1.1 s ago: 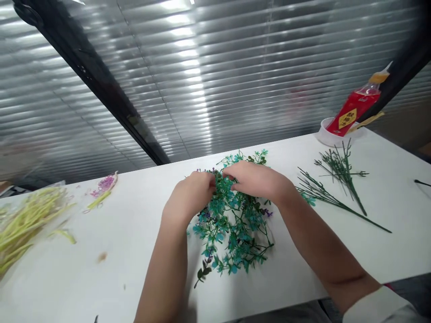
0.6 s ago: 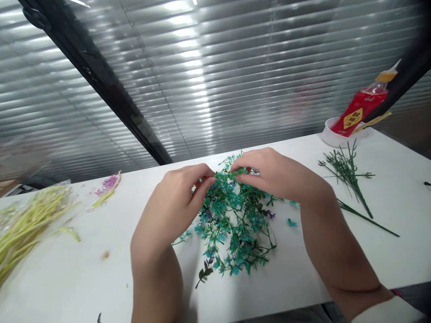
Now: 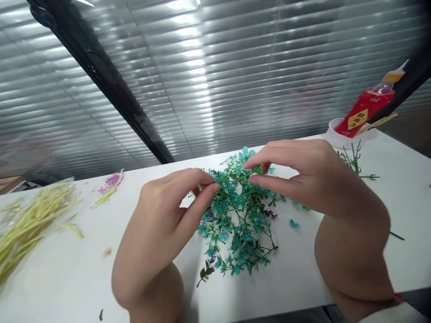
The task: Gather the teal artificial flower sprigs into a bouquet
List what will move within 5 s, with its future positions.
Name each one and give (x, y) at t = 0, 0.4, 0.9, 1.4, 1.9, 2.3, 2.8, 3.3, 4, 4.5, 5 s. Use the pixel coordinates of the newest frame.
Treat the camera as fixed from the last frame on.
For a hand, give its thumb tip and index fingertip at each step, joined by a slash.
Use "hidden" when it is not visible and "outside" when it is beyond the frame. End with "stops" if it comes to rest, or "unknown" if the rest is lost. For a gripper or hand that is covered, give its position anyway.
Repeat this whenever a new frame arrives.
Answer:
green branched plastic stem: (396, 236) (396, 236) (396, 236) (396, 236) (396, 236) (396, 236) (396, 236) (396, 236) (396, 236) (367, 179) hidden
teal flower sprig: (239, 166) (237, 160) (233, 161) (227, 154) (228, 138) (234, 128) (239, 128) (242, 133) (218, 150) (219, 176) hidden
left hand: (216, 188)/(214, 196) (213, 195)/(213, 204) (223, 196)/(223, 213) (222, 194)/(221, 212) (221, 192)/(219, 208) (218, 187)/(219, 203) (224, 188)/(226, 200) (223, 171)/(219, 186) (217, 172)/(210, 183) (222, 177)/(215, 183) (235, 183)/(231, 183)
right hand: (255, 175)/(247, 175) (273, 165)/(249, 168) (258, 175)/(249, 179) (258, 176)/(253, 184) (257, 181)/(256, 190) (258, 179)/(254, 191) (261, 186)/(260, 201) (246, 175)/(245, 186) (314, 176)/(311, 163) (320, 157)/(320, 155) (379, 112)/(396, 99)

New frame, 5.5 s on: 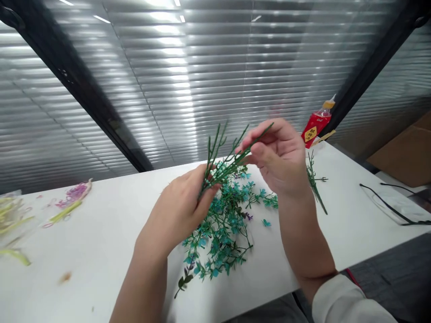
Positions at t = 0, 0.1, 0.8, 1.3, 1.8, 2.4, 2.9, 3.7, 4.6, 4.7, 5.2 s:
green branched plastic stem: (217, 166) (211, 165) (151, 156) (159, 159) (164, 154) (166, 152) (155, 150) (165, 149) (183, 157) stops
teal flower sprig: hidden hidden hidden (195, 188) (195, 183) (191, 170) (183, 167) (212, 138) (263, 135) stops
left hand: (217, 186)/(213, 179) (203, 181)/(203, 182) (150, 176)/(138, 183) (154, 179)/(140, 189) (159, 175)/(145, 185) (191, 173)/(175, 170) (178, 165)/(163, 170) (179, 164)/(165, 174) (187, 174)/(176, 178) stops
right hand: (248, 146)/(251, 138) (235, 150)/(238, 144) (204, 228)/(188, 209) (208, 201)/(205, 200) (206, 180)/(204, 181) (201, 174)/(199, 173) (202, 172)/(196, 168) (230, 152)/(227, 154) (229, 144)/(230, 144) (229, 144)/(231, 144) (228, 148)/(230, 146)

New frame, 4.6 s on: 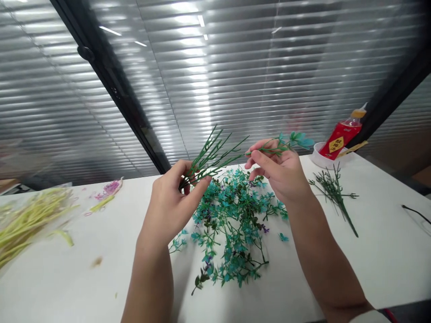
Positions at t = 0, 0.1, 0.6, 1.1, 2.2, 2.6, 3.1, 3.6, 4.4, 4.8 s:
green branched plastic stem: (205, 161) (205, 162) (205, 162) (204, 161) (200, 163) (208, 165) (195, 161) (183, 159) (182, 152) (181, 145)
teal flower sprig: (284, 144) (284, 144) (283, 145) (280, 145) (281, 142) (288, 143) (274, 143) (242, 137) (208, 123) (212, 114)
left hand: (208, 177)/(198, 181) (208, 178)/(198, 181) (208, 179)/(198, 179) (205, 176)/(198, 178) (201, 178)/(193, 184) (205, 180)/(200, 187) (198, 176)/(188, 183) (188, 171)/(176, 175) (184, 174)/(180, 157) (181, 172)/(193, 163)
right hand: (250, 151)/(250, 151) (250, 152)/(250, 152) (249, 155)/(250, 154) (247, 158)/(247, 156) (246, 159)/(246, 161) (249, 155)/(246, 157) (242, 161)/(242, 161) (236, 189)/(232, 190) (235, 177)/(234, 184) (249, 176)/(246, 179)

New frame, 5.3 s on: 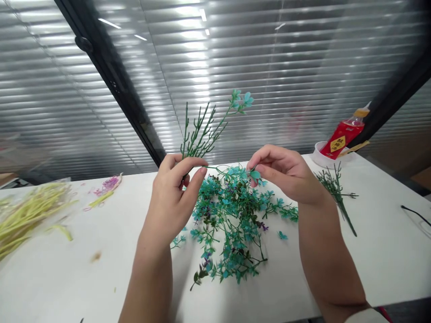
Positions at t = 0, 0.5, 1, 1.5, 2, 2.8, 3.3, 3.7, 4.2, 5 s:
green branched plastic stem: (197, 142) (192, 136) (213, 145) (226, 153) (225, 154) (222, 154) (220, 152) (216, 152) (172, 136) (182, 144)
teal flower sprig: (236, 103) (239, 81) (262, 101) (279, 125) (280, 122) (280, 123) (276, 122) (271, 121) (226, 97) (226, 113)
teal flower sprig: (236, 173) (238, 159) (255, 180) (305, 137) (304, 128) (304, 127) (297, 125) (288, 127) (230, 86) (233, 105)
left hand: (203, 170)/(207, 166) (200, 167)/(205, 165) (217, 175)/(225, 172) (214, 183)/(231, 183) (213, 183)/(230, 185) (206, 188)/(225, 186) (206, 188)/(224, 183) (204, 185)/(222, 181) (172, 170)/(184, 165) unknown
right hand: (254, 168)/(251, 170) (245, 158)/(237, 158) (221, 179)/(217, 175) (263, 141)/(262, 144) (271, 139)/(270, 141) (268, 144)/(266, 145) (263, 142)/(260, 148) (259, 141)/(255, 149) (221, 198)/(221, 197) (223, 211)/(222, 210)

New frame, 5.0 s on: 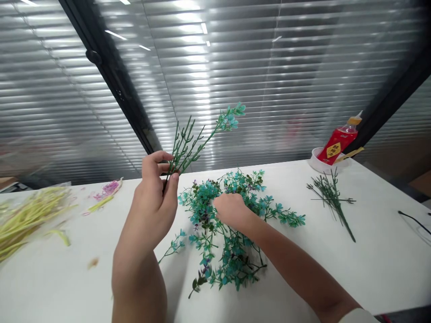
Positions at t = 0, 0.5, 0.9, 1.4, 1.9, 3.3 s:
green branched plastic stem: (184, 150) (189, 154) (189, 154) (191, 153) (202, 160) (204, 162)
teal flower sprig: (225, 121) (225, 129) (227, 128) (228, 125) (234, 124) (238, 131)
teal flower sprig: (232, 114) (233, 124) (237, 125) (239, 128) (252, 136) (257, 141)
teal flower sprig: hidden (209, 197) (223, 177) (262, 205) (288, 150) (273, 153)
right hand: (223, 215)/(222, 215) (216, 208)/(218, 210) (232, 181)/(234, 181) (248, 180)/(250, 178) (249, 156)/(249, 150) (244, 156)/(246, 152)

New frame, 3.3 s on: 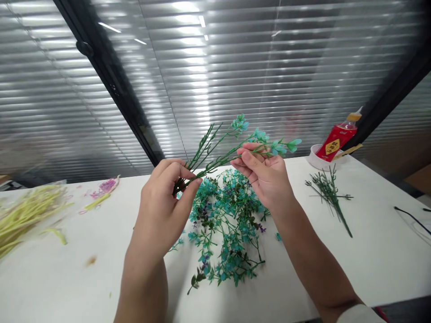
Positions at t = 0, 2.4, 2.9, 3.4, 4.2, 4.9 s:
green branched plastic stem: (202, 159) hidden hidden (179, 146) (184, 150) (196, 154)
teal flower sprig: (237, 127) hidden hidden (208, 103) (211, 102) (226, 104)
teal flower sprig: (257, 137) hidden hidden (227, 112) (227, 111) (240, 115)
teal flower sprig: (273, 149) hidden hidden (250, 127) (251, 127) (262, 136)
teal flower sprig: hidden hidden hidden (227, 198) (292, 170) (291, 153)
right hand: (243, 153)/(245, 149) (220, 223)/(224, 216) unknown

